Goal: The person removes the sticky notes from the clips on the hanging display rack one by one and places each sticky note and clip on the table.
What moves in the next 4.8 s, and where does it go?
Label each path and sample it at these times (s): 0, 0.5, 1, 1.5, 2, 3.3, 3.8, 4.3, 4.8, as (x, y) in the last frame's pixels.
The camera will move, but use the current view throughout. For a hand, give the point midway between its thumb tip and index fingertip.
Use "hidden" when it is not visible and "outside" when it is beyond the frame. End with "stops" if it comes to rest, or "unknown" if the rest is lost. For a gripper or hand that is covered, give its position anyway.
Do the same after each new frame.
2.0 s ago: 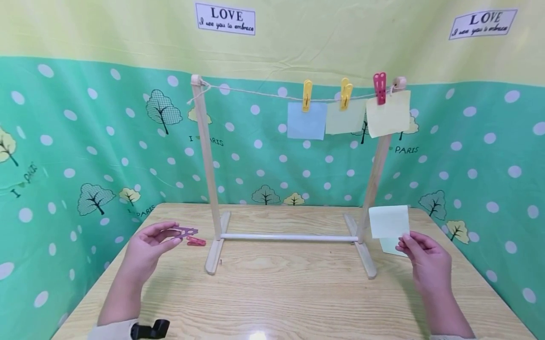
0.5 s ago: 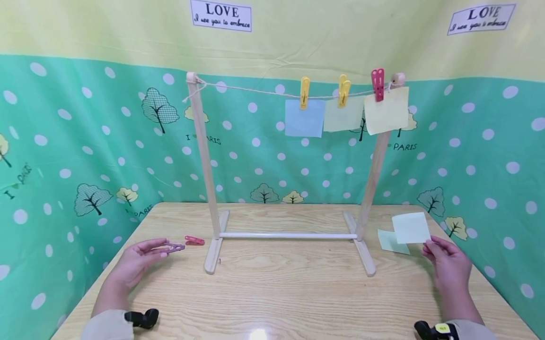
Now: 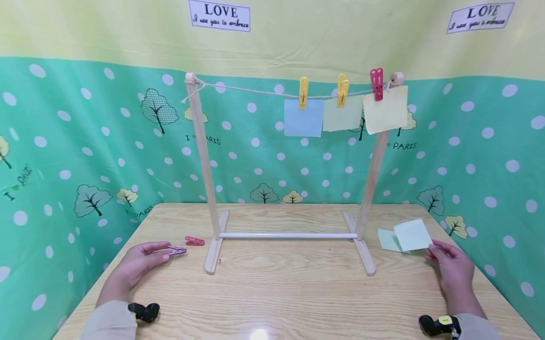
pale mint sticky note: (413, 235) (417, 240) (418, 242) (423, 246) stops
left hand: (164, 250) (168, 252) (169, 250) (167, 246) (169, 242) (187, 232) (198, 229) (209, 222) (219, 212)
right hand: (430, 244) (438, 248) (441, 252) (436, 246) (418, 239) (386, 232) (376, 228) (365, 222) (354, 217)

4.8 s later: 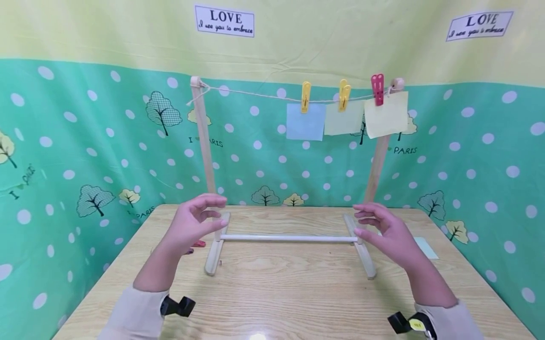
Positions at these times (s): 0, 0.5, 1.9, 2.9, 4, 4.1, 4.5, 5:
left hand: (221, 213) (233, 203) (275, 141) (299, 102) (310, 91) (311, 92) (310, 98) (302, 93)
right hand: (354, 220) (349, 206) (323, 159) (317, 138) (318, 136) (318, 136) (318, 136) (317, 144)

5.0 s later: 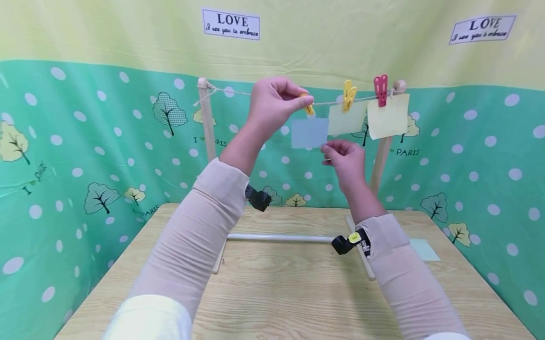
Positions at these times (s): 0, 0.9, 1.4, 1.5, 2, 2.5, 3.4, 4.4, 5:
blue sticky note: (310, 133) (312, 147) (315, 151) (316, 153) (317, 160) (319, 167) (328, 183) (344, 201) (360, 209)
yellow clothespin: (308, 105) (280, 100) (275, 113) (274, 116) (271, 133) (266, 147) (257, 172) (246, 200) (236, 214)
left hand: (307, 94) (275, 93) (269, 108) (268, 112) (265, 130) (259, 145) (249, 171) (237, 199) (227, 214)
right hand: (321, 145) (324, 157) (327, 163) (327, 165) (329, 172) (331, 180) (340, 198) (354, 218) (369, 226)

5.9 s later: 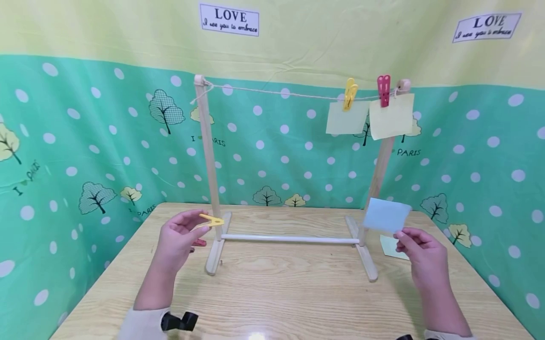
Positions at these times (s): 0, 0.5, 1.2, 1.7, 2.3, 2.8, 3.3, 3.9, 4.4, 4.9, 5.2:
blue sticky note: (387, 216) (403, 217) (419, 230) (426, 240) (410, 254) (397, 258) (395, 265) stops
yellow clothespin: (211, 221) (203, 221) (184, 227) (172, 232) (166, 246) (171, 249) stops
left hand: (202, 221) (191, 220) (174, 227) (159, 233) (154, 247) (158, 250) (158, 250) (159, 238) (172, 228) (197, 229) (207, 230)
right hand: (397, 232) (416, 234) (433, 248) (440, 257) (424, 270) (416, 272) (415, 273) (421, 258) (418, 248) (410, 241) (405, 241)

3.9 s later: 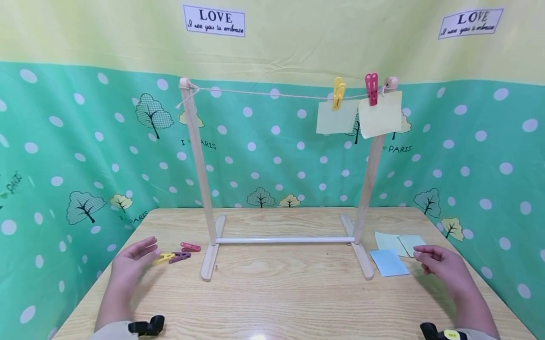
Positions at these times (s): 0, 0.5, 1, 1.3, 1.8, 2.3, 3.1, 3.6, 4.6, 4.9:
left hand: (151, 245) (164, 234) (189, 235) (199, 236) (219, 236) (241, 228) (263, 207) (275, 186) (309, 138) (324, 125)
right hand: (415, 254) (411, 244) (403, 238) (399, 238) (384, 238) (377, 227) (358, 200) (352, 175) (348, 138) (345, 133)

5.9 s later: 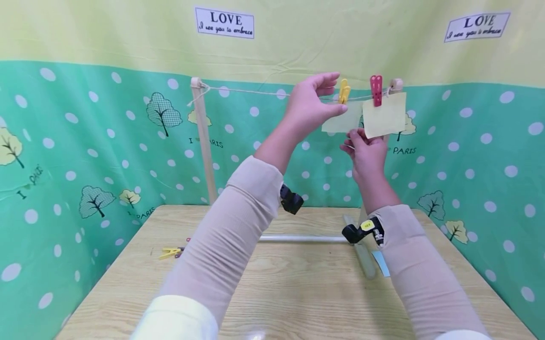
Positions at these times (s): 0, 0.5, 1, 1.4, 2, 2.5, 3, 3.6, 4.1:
pale yellow-green sticky note: (344, 120) (347, 122) (347, 119) (342, 119) (341, 126) (339, 133) (339, 139) (337, 152) (336, 162)
yellow clothespin: (344, 92) (346, 98) (342, 103) (336, 99) (331, 96) (319, 101) (308, 116) (291, 136) (284, 152)
left hand: (343, 88) (352, 96) (345, 103) (334, 93) (320, 89) (310, 96) (300, 115) (282, 137) (273, 154)
right hand: (353, 127) (353, 128) (349, 131) (350, 133) (349, 141) (348, 149) (346, 156) (346, 167) (346, 178)

